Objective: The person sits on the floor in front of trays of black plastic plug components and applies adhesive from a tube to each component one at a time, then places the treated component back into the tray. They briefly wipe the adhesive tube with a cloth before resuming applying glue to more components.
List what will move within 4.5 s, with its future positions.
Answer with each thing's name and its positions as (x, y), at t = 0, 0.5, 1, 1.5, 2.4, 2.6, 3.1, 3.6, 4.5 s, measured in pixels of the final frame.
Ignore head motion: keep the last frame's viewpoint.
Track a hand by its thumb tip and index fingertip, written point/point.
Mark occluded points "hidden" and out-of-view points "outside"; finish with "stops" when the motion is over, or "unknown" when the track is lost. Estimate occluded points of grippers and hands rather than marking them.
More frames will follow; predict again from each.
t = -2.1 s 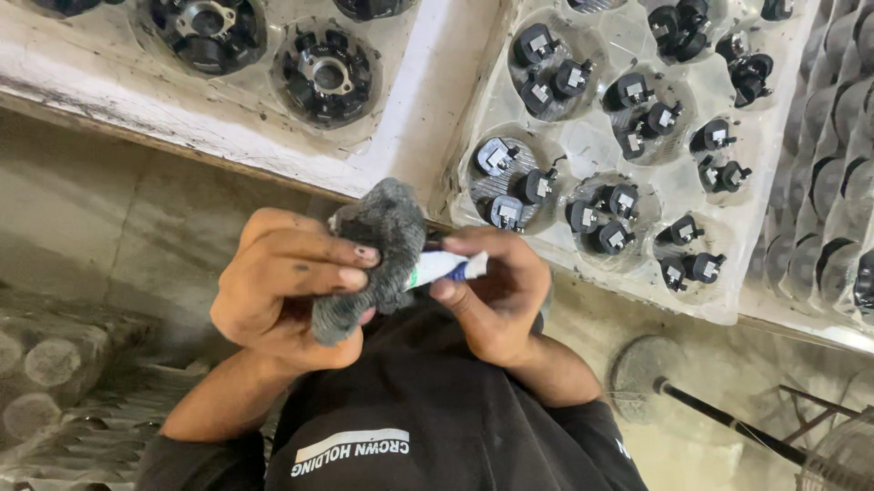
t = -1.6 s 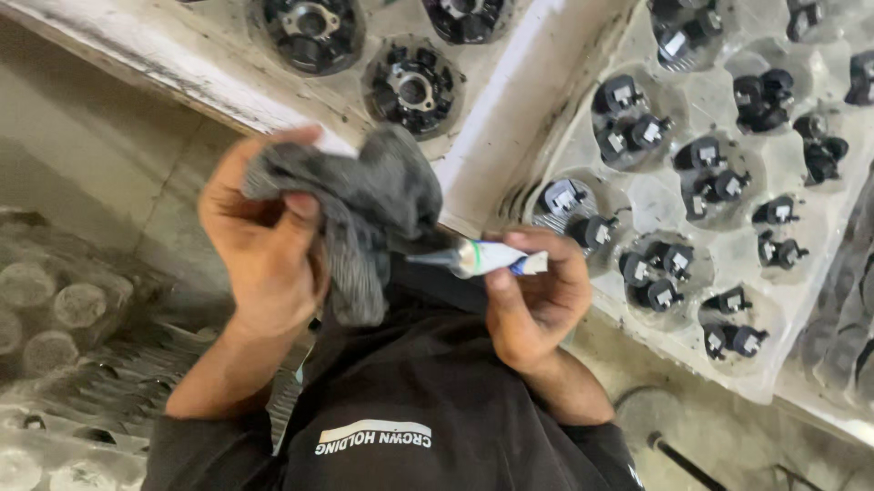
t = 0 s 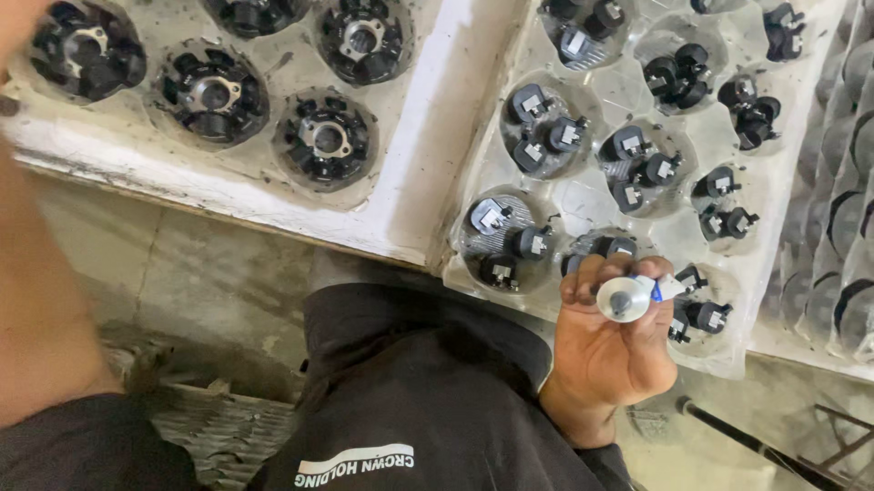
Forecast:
white and blue adhesive tube: (634, 296) (739, 324) (710, 322) (643, 354) (632, 350) (633, 352) (627, 368) (649, 386) (619, 378)
black plastic plug component: (561, 5) (562, 75) (563, 163) (564, 275) (566, 281) (566, 282) (555, 292) (555, 327) (540, 331)
right hand: (652, 315)/(638, 282) (752, 345)/(756, 323) (717, 350)/(737, 322) (647, 377)/(687, 367) (621, 363)/(670, 364) (615, 371)/(671, 370) (609, 384)/(668, 387) (656, 401)/(692, 410) (624, 372)/(659, 397)

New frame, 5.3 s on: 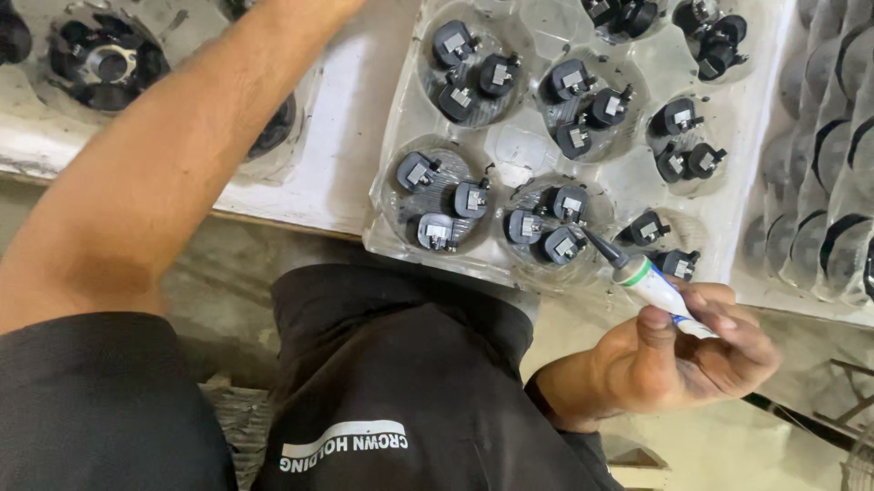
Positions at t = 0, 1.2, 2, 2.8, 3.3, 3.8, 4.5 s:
white and blue adhesive tube: (651, 285) (691, 290) (553, 294) (552, 292) (551, 293) (564, 312) (558, 313)
black plastic plug component: hidden outside (456, 203) (456, 215) (456, 214) (479, 267) (470, 264)
right hand: (664, 310)/(726, 329) (691, 312)/(743, 326) (554, 301)/(602, 329) (530, 304)/(592, 329) (533, 304)/(596, 331) (565, 320)/(626, 352) (563, 327)/(616, 350)

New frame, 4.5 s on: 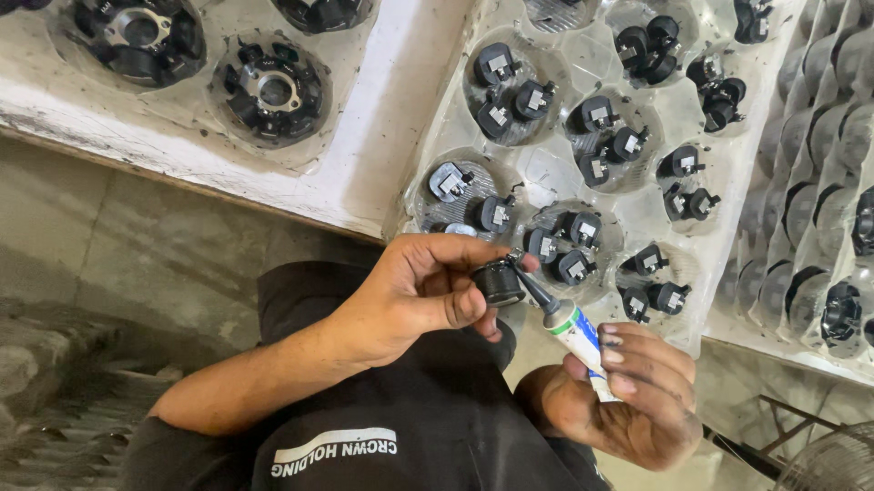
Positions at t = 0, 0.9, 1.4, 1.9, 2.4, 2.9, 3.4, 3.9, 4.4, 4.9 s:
white and blue adhesive tube: (575, 336) (695, 376) (688, 346) (714, 338) (682, 332) (707, 343) (618, 306) (577, 296) (577, 305) (582, 308)
black plastic plug component: (498, 281) hidden hidden (542, 5) stops
black plastic plug component: hidden hidden hidden hidden hidden hidden (496, 192) (500, 212) (501, 220) (501, 229)
right hand: (579, 349)/(628, 374) (707, 404)/(744, 421) (692, 373)/(742, 382) (716, 352)/(743, 362) (687, 349)/(713, 350) (696, 362)/(736, 352) (623, 312)/(651, 323) (576, 295)/(618, 316) (579, 309)/(616, 324) (569, 325)/(619, 328)

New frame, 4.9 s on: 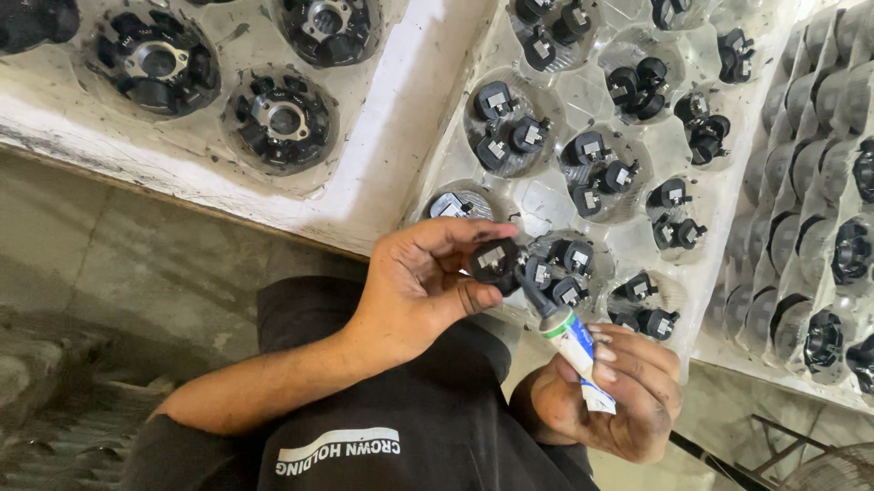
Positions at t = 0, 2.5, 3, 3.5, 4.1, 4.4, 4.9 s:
white and blue adhesive tube: (572, 344) (659, 349) (671, 369) (669, 345) (600, 333) (591, 335) (588, 332)
right hand: (560, 360)/(607, 363) (670, 364)/(696, 376) (670, 384)/(705, 388) (683, 376)/(698, 352) (597, 352)/(627, 353) (592, 347)/(623, 353) (591, 327)/(622, 348)

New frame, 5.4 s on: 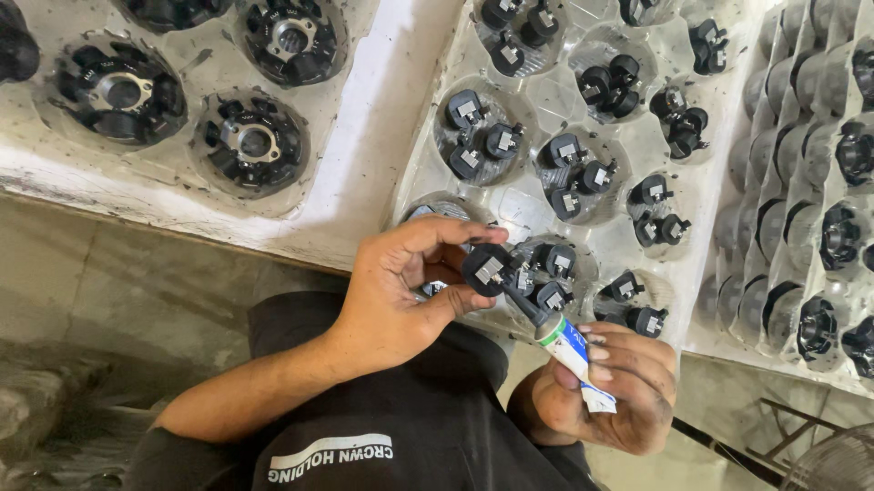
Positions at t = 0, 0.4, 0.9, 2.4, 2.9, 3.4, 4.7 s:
white and blue adhesive tube: (568, 349) (570, 365) (572, 360) (659, 360) (662, 368) (648, 358) (579, 347)
black plastic plug component: (488, 269) (496, 292) (499, 309) hidden hidden hidden hidden
left hand: (479, 291)/(486, 236) (494, 324)/(501, 263) (483, 332)/(507, 278) unknown
right hand: (574, 352)/(602, 365) (575, 373)/(609, 384) (573, 368)/(612, 381) (666, 375)/(699, 388) (673, 390)/(702, 397) (643, 376)/(682, 383) (583, 346)/(616, 363)

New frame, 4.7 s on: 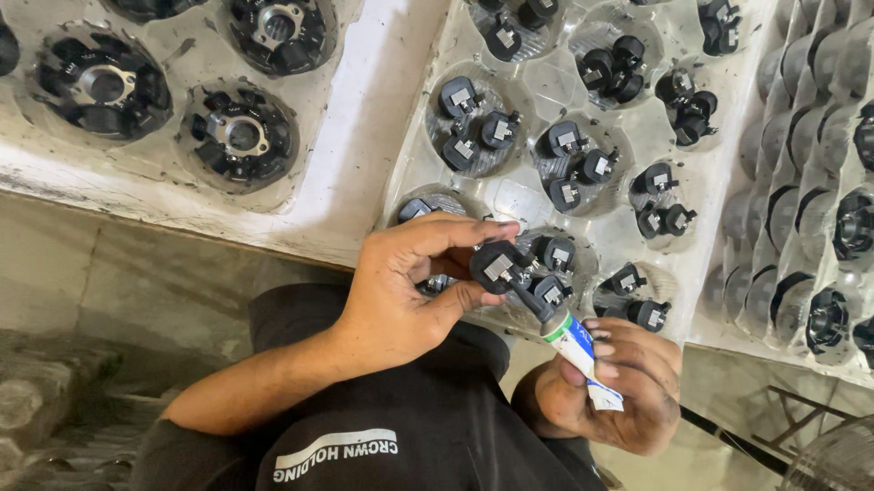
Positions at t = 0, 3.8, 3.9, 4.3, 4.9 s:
white and blue adhesive tube: (574, 345) (676, 385) (667, 372) (631, 373) (590, 394)
black plastic plug component: (595, 70) hidden (597, 72) (463, 274) (490, 298)
right hand: (578, 344)/(612, 361) (667, 405)/(705, 412) (661, 389)/(695, 402) (630, 400)/(659, 401) (602, 418)/(624, 417)

